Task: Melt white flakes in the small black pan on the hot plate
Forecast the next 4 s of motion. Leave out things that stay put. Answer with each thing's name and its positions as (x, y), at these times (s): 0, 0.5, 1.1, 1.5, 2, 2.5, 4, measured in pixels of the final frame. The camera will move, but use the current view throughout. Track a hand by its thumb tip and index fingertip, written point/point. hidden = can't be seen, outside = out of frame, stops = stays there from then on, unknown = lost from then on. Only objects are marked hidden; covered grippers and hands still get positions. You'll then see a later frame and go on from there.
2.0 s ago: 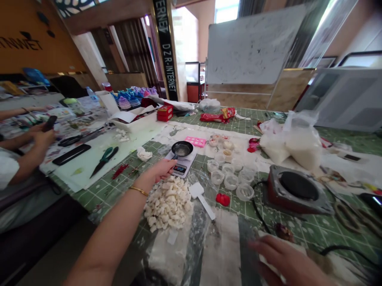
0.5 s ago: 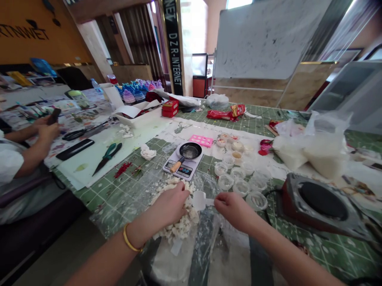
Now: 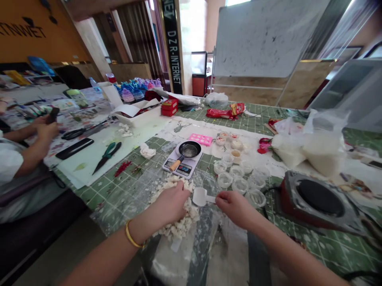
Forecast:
white plastic scoop: (204, 197) (203, 215) (206, 217) (203, 204) (202, 161) (198, 144) (204, 194)
left hand: (181, 209)/(184, 201) (180, 207)/(184, 201) (186, 196)/(191, 195) (195, 207)/(197, 197) (167, 190)/(166, 193) (166, 188)/(166, 191) (186, 189)/(187, 191)
right hand: (220, 199)/(223, 209) (220, 211)/(227, 221) (223, 217)/(232, 230) (216, 206)/(221, 219) (214, 166)/(215, 176) (206, 153)/(205, 151) (217, 202)/(213, 203)

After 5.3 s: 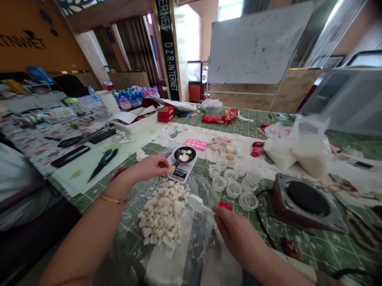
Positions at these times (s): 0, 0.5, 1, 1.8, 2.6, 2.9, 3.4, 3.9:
white plastic scoop: (199, 206) (176, 219) (195, 189) (183, 192) (201, 217) stops
small black pan with wooden handle: (184, 156) (184, 156) (184, 156) (184, 156) (184, 155) (185, 155) (183, 154) (180, 144)
left hand: (171, 169)/(169, 169) (144, 203)/(143, 198) (149, 200)/(148, 198) (153, 181)/(155, 181) (177, 162)/(172, 172) (177, 162)/(170, 171) (176, 160)/(168, 170) (172, 152)/(164, 163)
right hand: (218, 221)/(210, 217) (205, 219)/(192, 218) (205, 204)/(204, 207) (196, 205)/(190, 201) (226, 261)/(220, 238) (221, 206)/(211, 188) (193, 173)/(190, 165) (192, 171)/(188, 160)

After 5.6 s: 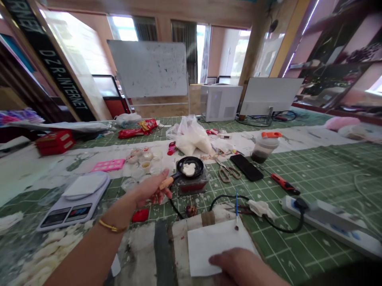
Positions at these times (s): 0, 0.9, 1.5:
crumpled white tissue: (261, 209) (252, 199) (241, 200)
left hand: (171, 169)/(171, 186) (207, 188)/(212, 211) (238, 191)/(234, 189)
right hand: (219, 273)/(211, 266) (257, 190)/(255, 193) (242, 185)/(242, 186)

